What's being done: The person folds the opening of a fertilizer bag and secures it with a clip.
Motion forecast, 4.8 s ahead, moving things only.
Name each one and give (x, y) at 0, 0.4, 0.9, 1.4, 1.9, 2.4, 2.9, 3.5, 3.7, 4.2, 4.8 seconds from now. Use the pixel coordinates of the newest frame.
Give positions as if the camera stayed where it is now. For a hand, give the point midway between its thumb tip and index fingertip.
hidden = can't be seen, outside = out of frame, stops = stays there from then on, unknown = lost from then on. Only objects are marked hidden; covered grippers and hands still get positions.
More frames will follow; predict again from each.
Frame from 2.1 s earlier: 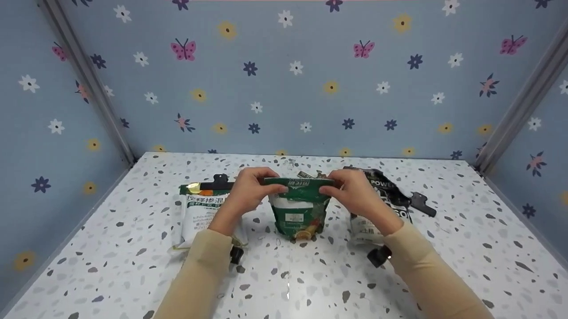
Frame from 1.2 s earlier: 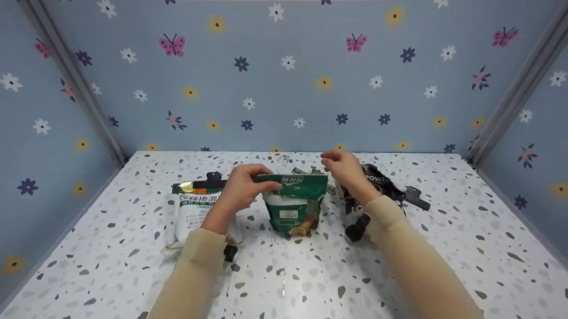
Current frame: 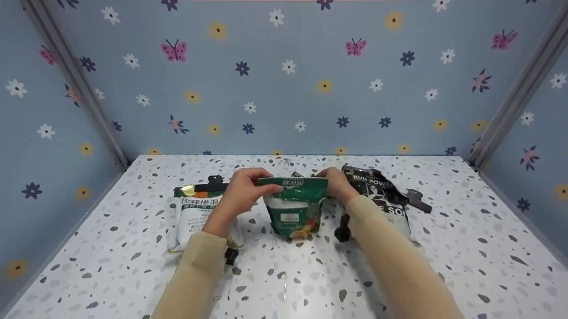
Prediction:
long clip with piano-key pattern: (312, 176) (313, 176) (315, 176) (319, 177) (319, 160) (304, 159) (293, 172) (289, 182) stops
left hand: (273, 182) (273, 182) (274, 183) (274, 184) (270, 190) (276, 190) (279, 188) (278, 190) (278, 191) (277, 189) (267, 203)
right hand: (308, 177) (310, 177) (316, 169) (319, 166) (316, 149) (304, 150) (294, 159) (287, 170) (287, 172) (287, 165) (312, 187)

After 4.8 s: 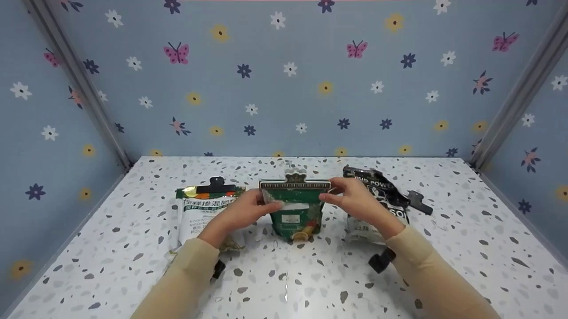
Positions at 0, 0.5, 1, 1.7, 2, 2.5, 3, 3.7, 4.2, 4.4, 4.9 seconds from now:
long clip with piano-key pattern: (295, 183) (294, 182) (295, 183) (296, 181) (295, 180) (293, 183) (289, 189) stops
left hand: (269, 204) (274, 206) (275, 206) (273, 208) (273, 208) (267, 195) (267, 202) (267, 203) (277, 195) (292, 193) (329, 184)
right hand: (314, 188) (312, 200) (312, 200) (311, 199) (311, 200) (306, 201) (302, 204) (305, 206) (314, 203) (327, 197) (379, 170)

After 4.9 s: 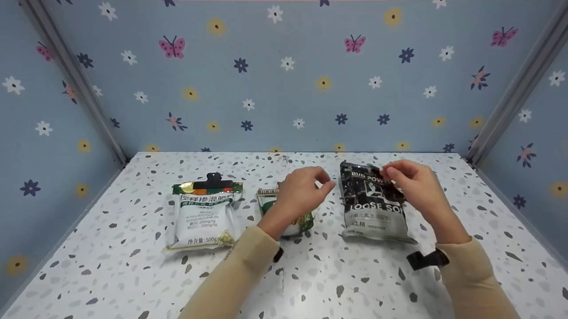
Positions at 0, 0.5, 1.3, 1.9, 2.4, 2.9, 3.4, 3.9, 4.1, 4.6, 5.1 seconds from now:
left hand: (326, 180) (352, 170) (346, 180) (342, 176) (339, 172) (343, 170) (344, 170) (342, 170) (346, 166) (348, 162) (351, 167)
right hand: (376, 166) (395, 168) (392, 186) (394, 188) (398, 185) (396, 186) (398, 184) (402, 183) stops

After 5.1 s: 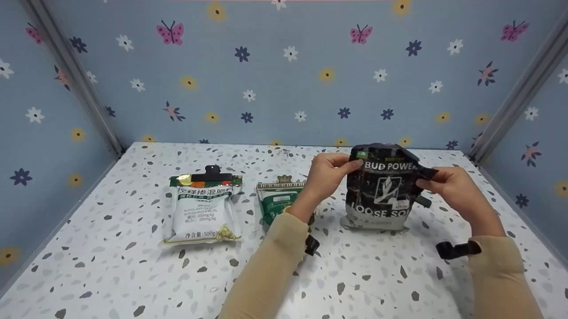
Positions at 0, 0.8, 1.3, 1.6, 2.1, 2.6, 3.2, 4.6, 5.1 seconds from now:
black and grey Bud Power fertilizer bag: (382, 190) (383, 190) (384, 196) stops
left hand: (354, 162) (357, 156) (371, 160) (377, 160) (394, 157) (397, 157) (394, 155) (398, 163) (397, 163)
right hand: (409, 177) (413, 172) (401, 157) (398, 159) (396, 161) (396, 162) (398, 163) (409, 185) (412, 179)

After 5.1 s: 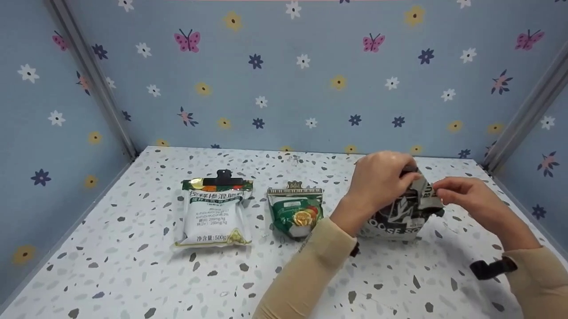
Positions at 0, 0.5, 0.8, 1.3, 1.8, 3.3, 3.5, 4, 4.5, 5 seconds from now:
black plastic bag clip: hidden hidden hidden hidden hidden (439, 188) (437, 189) (429, 192) (427, 190) (424, 182)
left hand: (410, 170) (411, 170) (411, 169) (410, 168) (411, 169) (410, 170) (410, 170) (412, 167) (408, 166) (391, 154)
right hand: (425, 187) (429, 186) (431, 186) (426, 192) (433, 193) (443, 184) (441, 183) (431, 184) (426, 180) (417, 200)

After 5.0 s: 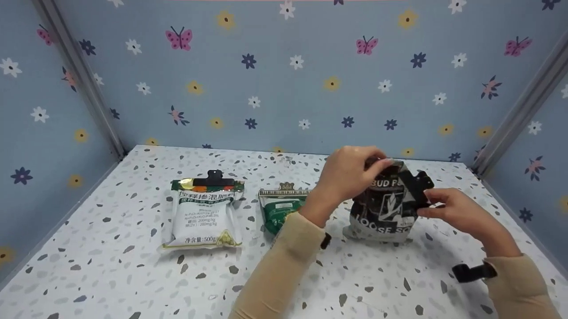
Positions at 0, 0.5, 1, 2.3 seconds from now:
black plastic bag clip: (415, 185) (411, 181) (409, 178) (392, 185)
left hand: (383, 157) (346, 185) (344, 192) (342, 199)

